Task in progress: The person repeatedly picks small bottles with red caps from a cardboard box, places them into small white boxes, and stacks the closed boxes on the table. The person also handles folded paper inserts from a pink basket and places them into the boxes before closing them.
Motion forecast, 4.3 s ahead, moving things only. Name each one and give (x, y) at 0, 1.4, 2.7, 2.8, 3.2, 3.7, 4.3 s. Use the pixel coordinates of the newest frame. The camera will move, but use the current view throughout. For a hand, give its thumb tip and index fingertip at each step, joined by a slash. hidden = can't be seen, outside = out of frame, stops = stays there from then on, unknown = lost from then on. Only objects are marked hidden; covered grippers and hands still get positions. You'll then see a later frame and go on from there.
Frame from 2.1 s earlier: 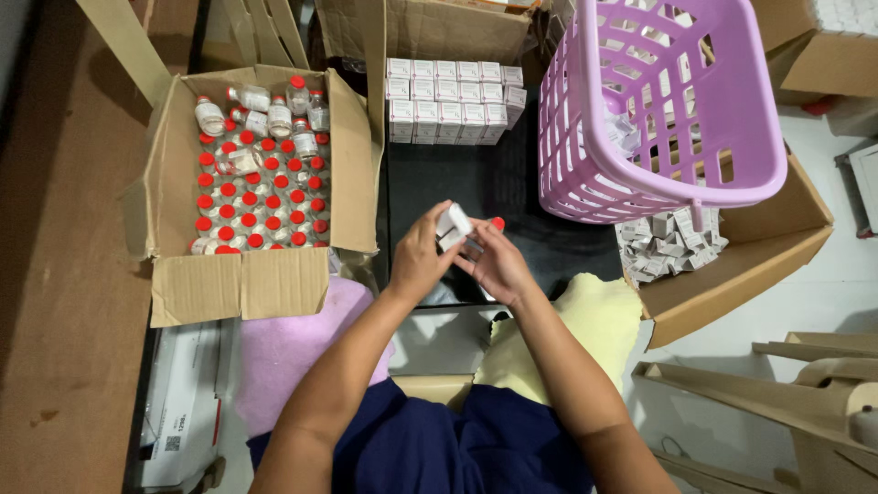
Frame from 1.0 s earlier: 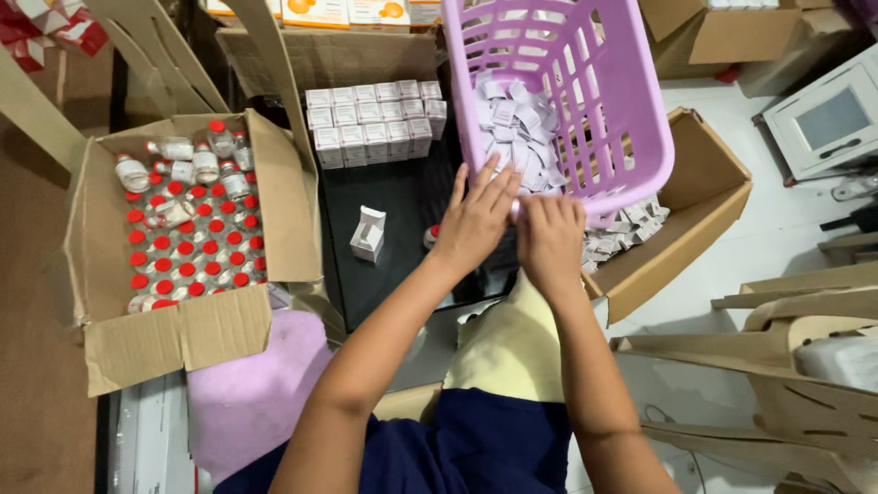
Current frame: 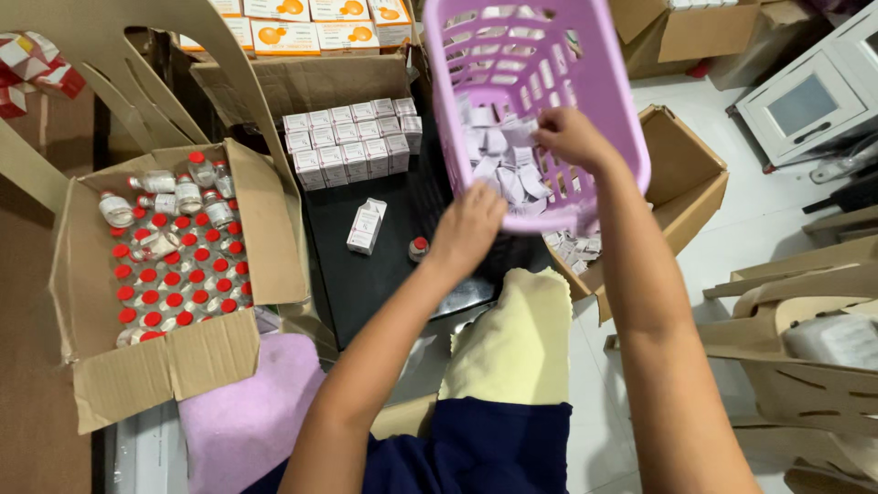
small white box: (366, 226) (366, 226) (366, 226) (366, 226) (390, 219) (397, 244) (400, 260)
small red-capped bottle: (418, 248) (438, 255) (439, 251) (440, 250) (439, 237) (430, 240) (430, 265)
folded paper insert: (521, 133) (430, 261) (431, 252) (432, 251) (426, 240) (415, 240) (420, 268)
left hand: (494, 218)/(497, 208) (433, 266)/(431, 245) (419, 255)/(418, 244) (403, 240)/(398, 229) (389, 244)/(385, 219) (400, 274)/(422, 262) (410, 275)/(410, 265)
right hand: (536, 137)/(540, 140) (450, 246)/(444, 240) (431, 261)/(441, 237) (433, 261)/(442, 237) (431, 249)/(442, 224) (421, 254)/(425, 222) (435, 271)/(416, 250)

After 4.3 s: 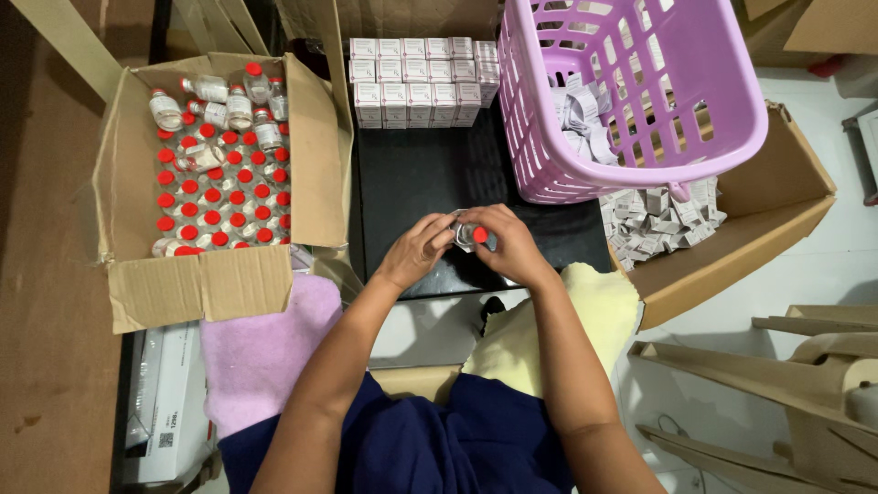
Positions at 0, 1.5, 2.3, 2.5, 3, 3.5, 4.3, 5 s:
pink plastic basket: (628, 96) (628, 96) (628, 96) (628, 96) (628, 96) (628, 96) (628, 96) (627, 68)
small white box: (457, 233) (458, 226) (455, 228) (458, 229) (460, 227) (449, 228) (459, 216) (497, 141)
small red-capped bottle: (473, 236) (465, 223) (456, 227) (458, 228) hidden hidden hidden hidden
left hand: (448, 241)/(452, 231) (450, 245)/(453, 224) (453, 246)/(441, 213) (463, 248)/(442, 211) (458, 245)/(448, 223) (455, 241)/(437, 212) (455, 240)/(449, 215) (492, 149)/(494, 142)
right hand: (478, 244)/(463, 218) (464, 238)/(455, 215) (467, 231)/(460, 215) (479, 219)/(477, 208) (469, 213)/(474, 204) (442, 242)/(451, 222) (460, 236)/(453, 222) (574, 161)/(579, 154)

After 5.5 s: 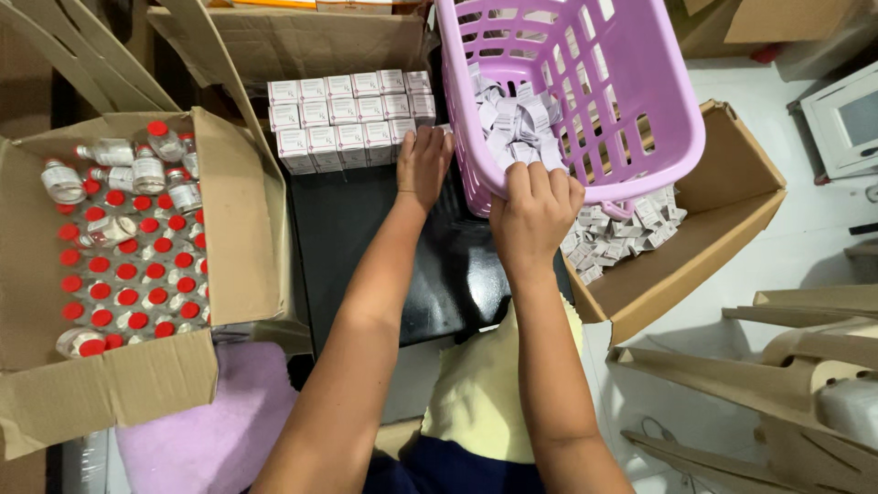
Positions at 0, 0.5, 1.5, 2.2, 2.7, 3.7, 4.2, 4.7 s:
pink plastic basket: (567, 102) (563, 104) (557, 127) stops
small white box: (440, 137) (428, 135) (413, 153) stops
small red-capped bottle: (108, 232) (108, 232) (121, 194) (375, 251) (371, 262) stops
small white box: hidden hidden hidden hidden hidden (540, 234) (642, 235) (427, 306)
left hand: (445, 152)/(445, 141) (430, 157)/(427, 135) (138, 207)/(119, 177) (378, 258)/(371, 241) (511, 276)/(513, 252) (588, 283)/(591, 270) (627, 274)/(628, 227) (434, 317)/(406, 272)
right hand: (512, 184)/(515, 182) (498, 185)/(506, 162) (224, 305)/(200, 286) (383, 269)/(392, 235) (532, 248)/(539, 227) (544, 241)/(549, 228) (645, 242)/(643, 234) (476, 290)/(485, 274)

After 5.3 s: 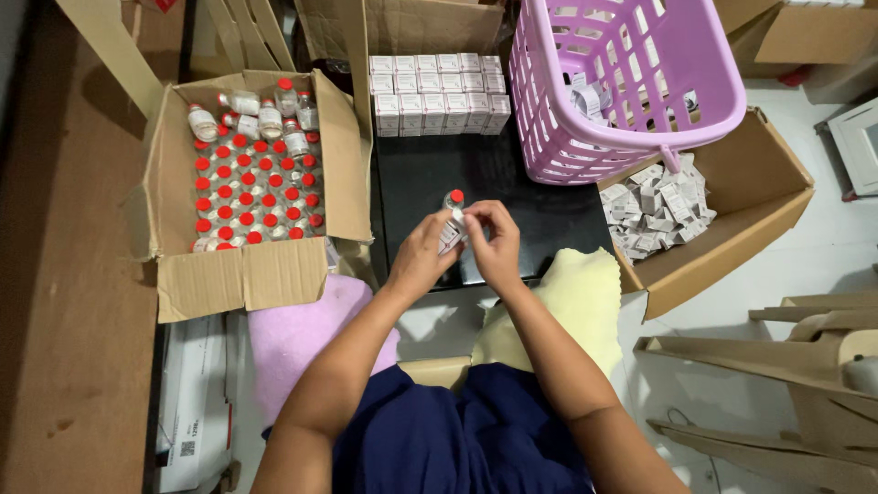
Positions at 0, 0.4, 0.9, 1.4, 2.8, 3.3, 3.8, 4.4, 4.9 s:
pink plastic basket: (623, 82) (623, 82) (623, 82) (623, 82) (641, 111) (628, 87) stops
small white box: (451, 231) (446, 227) (471, 222) (416, 204) (453, 157) stops
folded paper insert: hidden hidden hidden hidden (564, 123) (600, 87) (561, 183) (456, 210) (455, 213)
left hand: (462, 245)/(450, 213) (462, 241)/(435, 201) (458, 269)/(440, 191) (434, 216)/(410, 190) (558, 238)/(560, 220) (568, 188)/(567, 165) (497, 165)/(494, 138) (459, 217)/(449, 195) (461, 218)/(441, 193)
right hand: (466, 218)/(469, 212) (454, 230)/(453, 219) (493, 210)/(483, 211) (472, 215)/(463, 214) (570, 154)/(560, 135) (619, 98)/(618, 86) (580, 182)/(583, 162) (472, 209)/(472, 198) (469, 217)/(465, 201)

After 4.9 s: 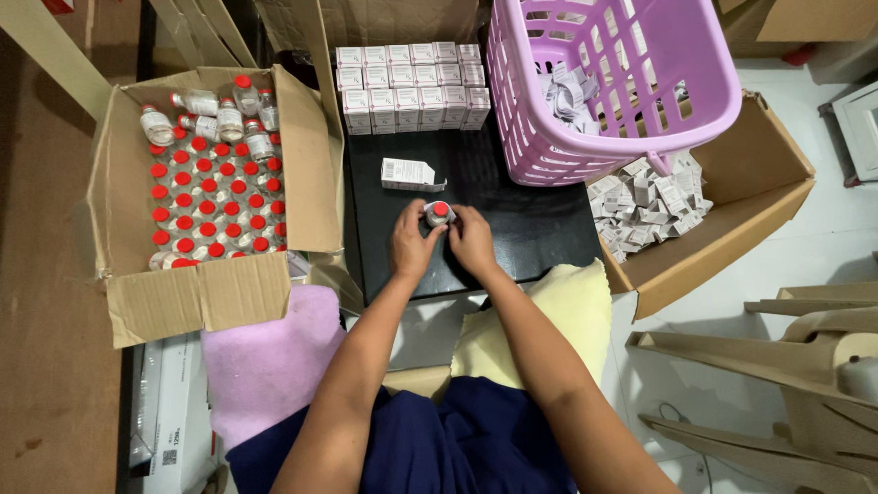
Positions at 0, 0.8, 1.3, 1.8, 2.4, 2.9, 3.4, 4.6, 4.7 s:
small red-capped bottle: (439, 213) (457, 207) (461, 211) (458, 209) (471, 199) (470, 186) (459, 207) (442, 226) (440, 226)
small white box: (409, 174) (409, 174) (409, 174) (441, 180) (438, 209) (456, 234) (445, 239) (434, 242) (433, 243)
folded paper insert: (439, 221) (451, 213) (454, 215) (451, 212) (459, 201) (456, 187) (445, 211) (433, 226) (432, 226)
left hand: (445, 226)/(422, 201) (444, 236)/(442, 212) (441, 239)/(432, 210) (410, 189)/(415, 152) (421, 211)/(410, 178) (432, 240)/(431, 212) (435, 242)/(434, 215) (434, 247)/(426, 230) (435, 247)/(426, 231)
right hand: (453, 224)/(449, 208) (448, 220)/(466, 197) (447, 224)/(471, 195) (447, 221)/(469, 195) (459, 206)/(474, 190) (461, 197)/(470, 172) (450, 219)/(455, 192) (439, 243)/(440, 213) (439, 244)/(439, 213)

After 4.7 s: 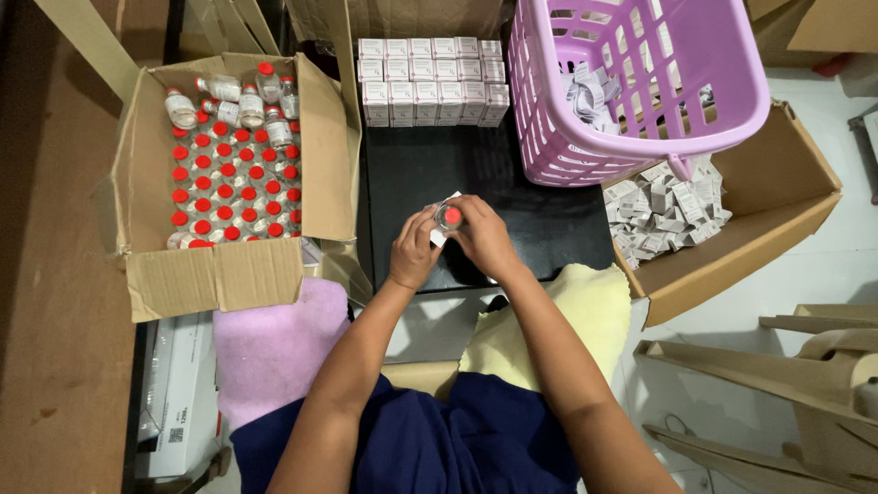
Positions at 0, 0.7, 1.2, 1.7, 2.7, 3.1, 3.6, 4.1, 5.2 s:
small white box: (442, 226) (439, 227) (438, 223) (443, 219) (443, 223) (441, 225) (445, 224) (431, 193) (377, 121)
left hand: (444, 239)/(435, 222) (441, 242)/(437, 225) (441, 238)/(429, 220) (441, 235)/(426, 212) (442, 239)/(434, 212) (443, 240)/(430, 210) (442, 241)/(439, 215) (431, 211)/(429, 190) (371, 136)/(376, 113)
right hand: (448, 235)/(449, 204) (458, 236)/(451, 214) (442, 228)/(443, 211) (459, 200)/(448, 207) (449, 215)/(444, 207) (450, 216)/(444, 207) (447, 212)/(450, 207) stops

